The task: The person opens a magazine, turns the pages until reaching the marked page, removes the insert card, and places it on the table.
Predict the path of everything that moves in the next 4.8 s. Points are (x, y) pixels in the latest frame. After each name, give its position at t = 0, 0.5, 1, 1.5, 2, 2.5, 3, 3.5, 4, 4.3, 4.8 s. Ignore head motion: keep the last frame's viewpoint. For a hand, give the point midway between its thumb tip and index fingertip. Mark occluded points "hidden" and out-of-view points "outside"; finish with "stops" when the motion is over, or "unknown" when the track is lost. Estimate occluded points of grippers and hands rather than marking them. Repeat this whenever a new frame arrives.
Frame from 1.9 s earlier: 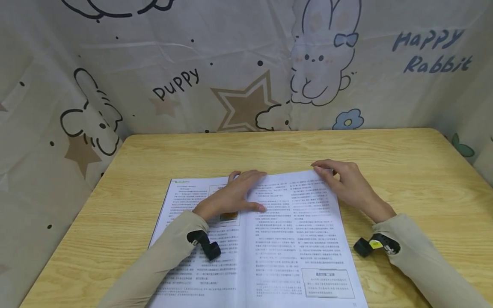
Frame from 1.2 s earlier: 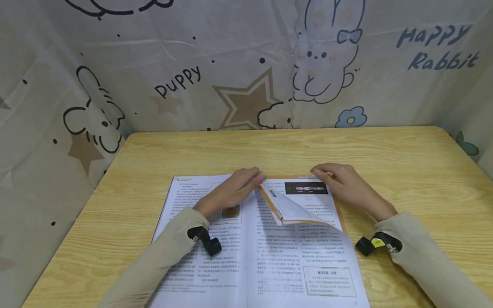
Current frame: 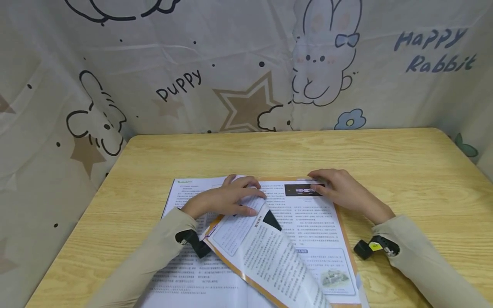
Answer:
left hand: (260, 204) (252, 204) (253, 205) (271, 197) (271, 196) (270, 195) (270, 197) (271, 194) (270, 197) (269, 192) (267, 186)
right hand: (308, 180) (307, 181) (306, 185) (307, 185) (311, 185) (310, 187) (312, 183) (313, 168) (318, 159) (318, 159) (311, 181)

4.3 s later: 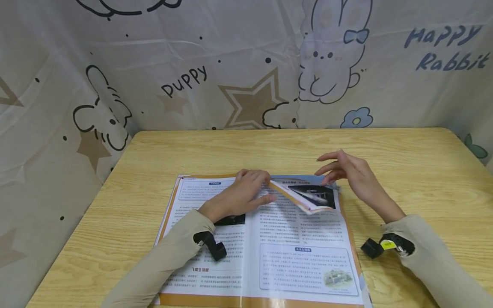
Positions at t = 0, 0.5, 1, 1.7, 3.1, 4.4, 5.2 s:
red birthday card: hidden hidden hidden (284, 230) (284, 230) (284, 230) (262, 234)
left hand: (273, 190) (271, 185) (270, 191) (267, 196) (256, 206) (254, 195) (253, 195)
right hand: (323, 158) (316, 180) (313, 184) (312, 183) (312, 185) (292, 204) (283, 211)

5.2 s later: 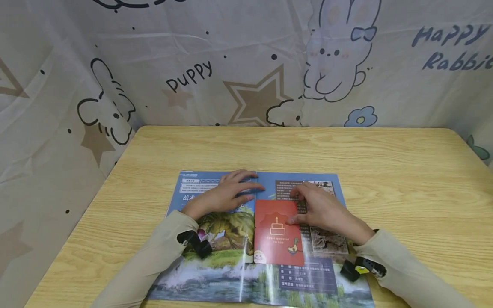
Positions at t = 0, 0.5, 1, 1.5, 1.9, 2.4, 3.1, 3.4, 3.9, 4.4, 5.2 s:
red birthday card: (278, 231) (278, 232) (276, 228) (281, 226) (288, 221) (298, 223) (306, 222) (309, 222) (314, 222) (319, 223) (326, 223)
right hand: (287, 208) (289, 210) (289, 199) (291, 197) (297, 195) (306, 195) (312, 193) (316, 193) (319, 192) (325, 193) (329, 193)

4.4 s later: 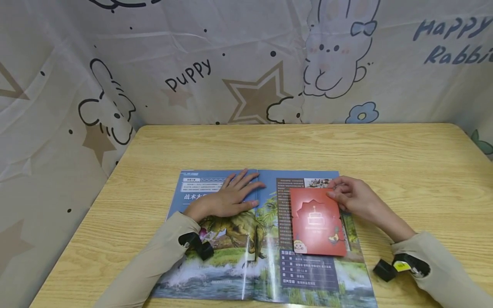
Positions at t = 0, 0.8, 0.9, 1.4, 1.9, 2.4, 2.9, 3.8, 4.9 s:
red birthday card: (317, 220) (323, 221) (324, 221) (327, 221) (330, 220) (333, 221) (339, 221) (345, 219) (351, 219)
right hand: (325, 191) (330, 190) (331, 190) (334, 191) (335, 191) (340, 191) (345, 191) (350, 189) (355, 189)

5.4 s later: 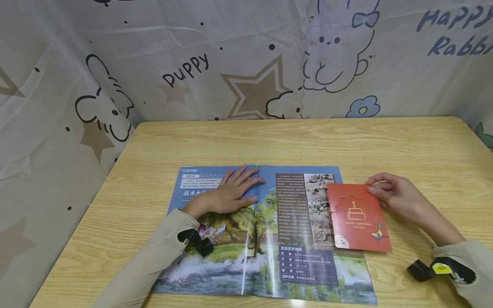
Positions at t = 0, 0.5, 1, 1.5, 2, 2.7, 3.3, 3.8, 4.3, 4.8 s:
red birthday card: (357, 216) (365, 217) (374, 218) (379, 217) (382, 219) (386, 220) (383, 220) stops
right hand: (363, 186) (370, 186) (375, 186) (381, 185) (383, 187) (386, 187) (385, 188) (384, 189) (383, 189) (379, 190)

